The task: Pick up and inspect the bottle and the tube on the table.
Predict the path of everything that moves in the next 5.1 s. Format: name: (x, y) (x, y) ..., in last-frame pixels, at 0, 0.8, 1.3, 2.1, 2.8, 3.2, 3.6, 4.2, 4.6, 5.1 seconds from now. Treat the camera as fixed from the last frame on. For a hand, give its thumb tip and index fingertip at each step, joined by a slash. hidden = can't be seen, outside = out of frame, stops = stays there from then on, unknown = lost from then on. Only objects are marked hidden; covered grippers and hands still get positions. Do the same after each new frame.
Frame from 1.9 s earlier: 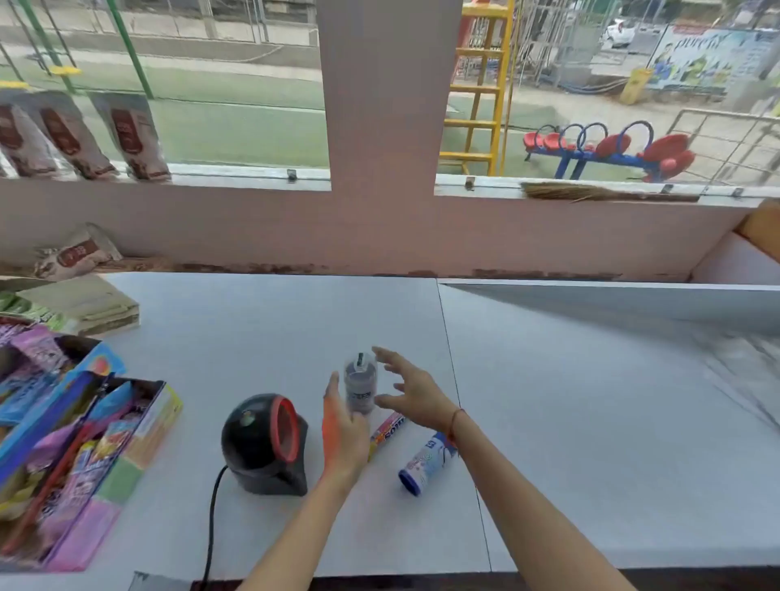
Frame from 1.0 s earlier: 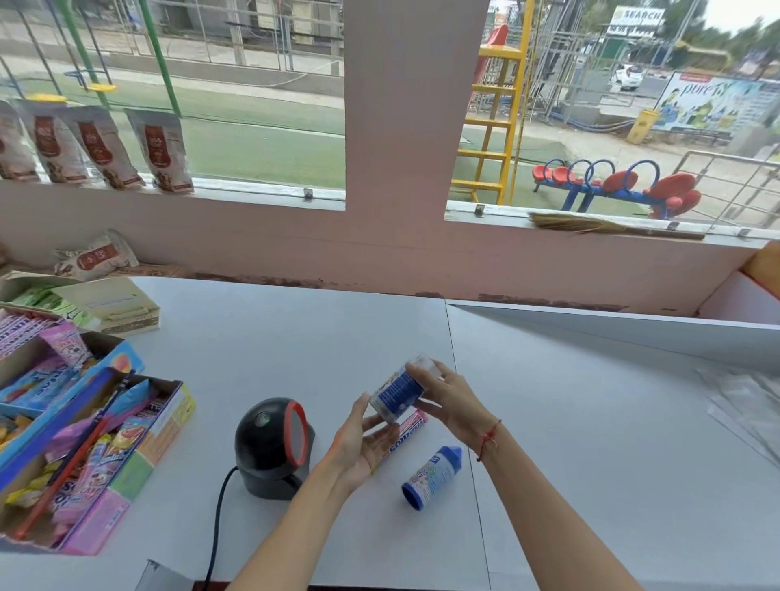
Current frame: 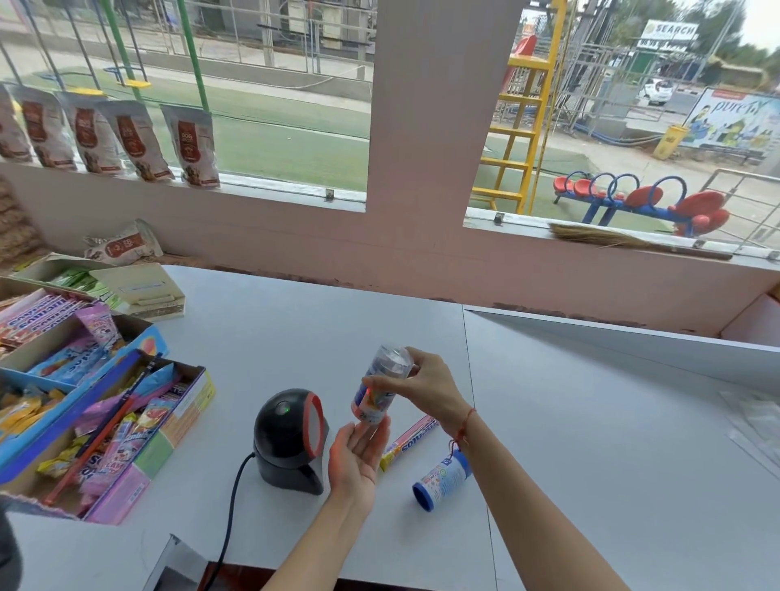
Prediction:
white bottle with blue label: (381, 383) (417, 367) stops
pink and yellow candy tube: (408, 441) (409, 410) (373, 409) (350, 397) (368, 395) (388, 403) (388, 403) (388, 403) (390, 399) (392, 395)
small bottle with blue cap: (441, 480) (441, 480) (441, 480) (441, 480) (441, 480) (440, 478) (434, 464) (410, 427) (376, 409) (449, 401)
left hand: (358, 424)/(379, 415) (408, 431)/(393, 420) (366, 452)/(369, 452) (359, 440)/(360, 438) (371, 438)/(375, 440) (418, 461)/(400, 463) (423, 468)/(428, 475) (383, 472)/(409, 453) (380, 465)/(383, 437) (388, 428)/(388, 411)
right hand: (369, 377)/(381, 365) (412, 405)/(414, 410) (373, 402)/(378, 394) (348, 390)/(348, 381) (367, 393)/(370, 387) (452, 439)/(471, 434) (451, 444)/(444, 436) (398, 403)/(427, 403) (357, 389)/(392, 376) (438, 400)/(457, 382)

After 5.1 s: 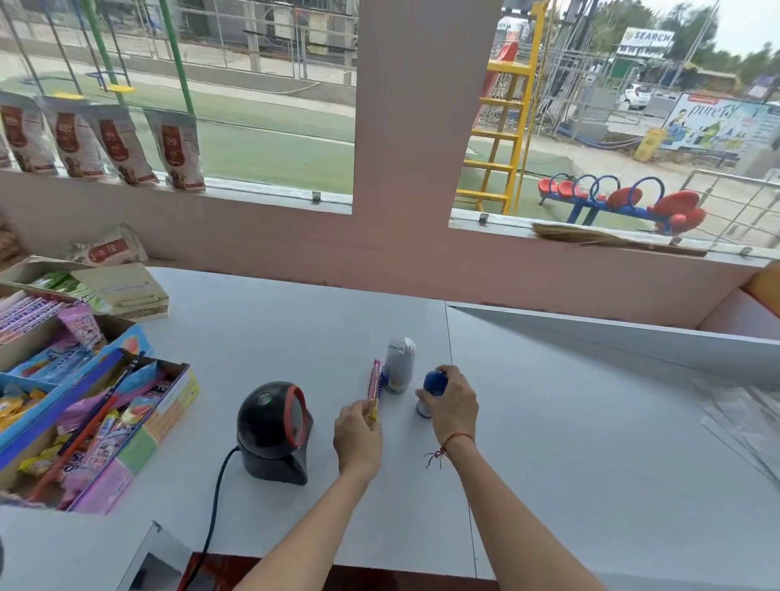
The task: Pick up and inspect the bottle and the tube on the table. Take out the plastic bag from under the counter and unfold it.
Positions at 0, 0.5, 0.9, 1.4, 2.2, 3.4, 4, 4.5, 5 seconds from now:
white plastic bag with red logo: hidden hidden hidden outside outside outside outside outside (503, 543)
left hand: (370, 419)/(371, 404) (279, 586)/(299, 553) outside outside outside outside outside outside (370, 483)/(341, 472)
right hand: (419, 391)/(437, 373) (343, 526)/(336, 513) outside outside outside (556, 556)/(518, 553) outside outside (722, 539)/(704, 521)

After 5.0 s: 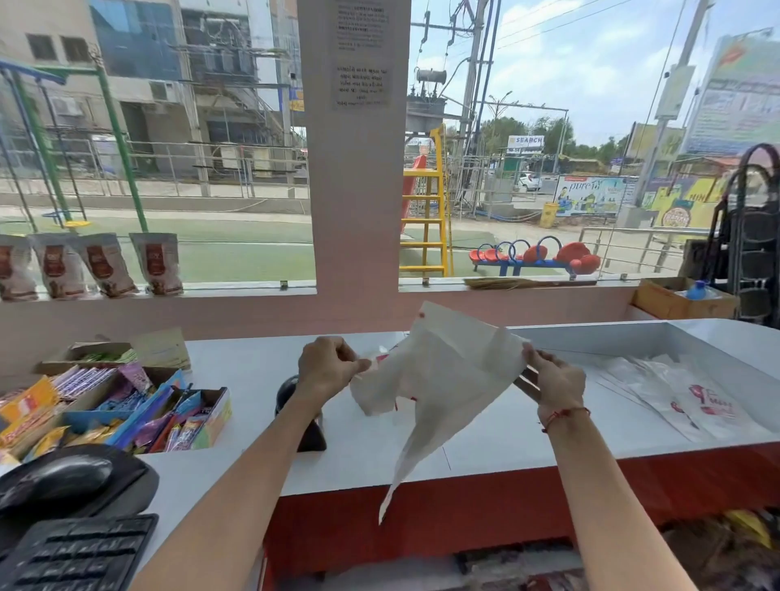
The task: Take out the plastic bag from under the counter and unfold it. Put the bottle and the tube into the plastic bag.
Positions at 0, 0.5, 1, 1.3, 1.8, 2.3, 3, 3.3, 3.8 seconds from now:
white bottle with blue label: (377, 365) (377, 365) (377, 365) (377, 365) (377, 365) (377, 365) (378, 364) (374, 349) (359, 315)
small bottle with blue cap: (403, 376) (403, 376) (403, 376) (403, 376) (403, 376) (396, 279) (379, 301) (379, 301) hidden
white plastic bag with red logo: (439, 378) (453, 324) (457, 282) (453, 256) (403, 299) (378, 288) (367, 306) (365, 308) (357, 320)
left hand: (372, 363)/(357, 363) (450, 255)/(425, 228) (463, 203)/(465, 207) (435, 208)/(436, 208) (376, 308)/(370, 286) (375, 299)/(375, 303) (355, 314)/(356, 309) (353, 320)/(353, 312) (338, 329)/(337, 322)
right hand: (521, 345)/(521, 348) (478, 246)/(479, 244) (462, 240)/(463, 235) (456, 290)/(459, 263) (396, 343)/(398, 340) (395, 287)/(397, 277) (371, 361)/(366, 355) (378, 347)/(366, 334) (361, 298)/(371, 301)

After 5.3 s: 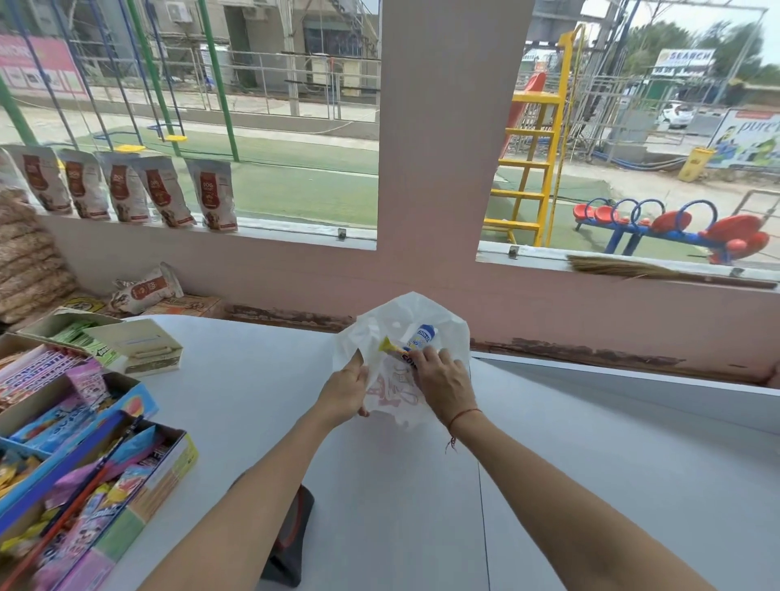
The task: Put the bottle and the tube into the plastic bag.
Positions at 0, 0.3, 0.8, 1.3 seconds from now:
white plastic bag with red logo: (402, 359) (406, 356) (420, 286) (437, 347)
left hand: (367, 363)/(368, 337) (366, 340)/(365, 315) (386, 119)/(376, 124) (413, 242)/(390, 218)
right hand: (417, 376)/(415, 361) (432, 380)/(477, 346) (502, 171)/(509, 161) (545, 246)/(524, 236)

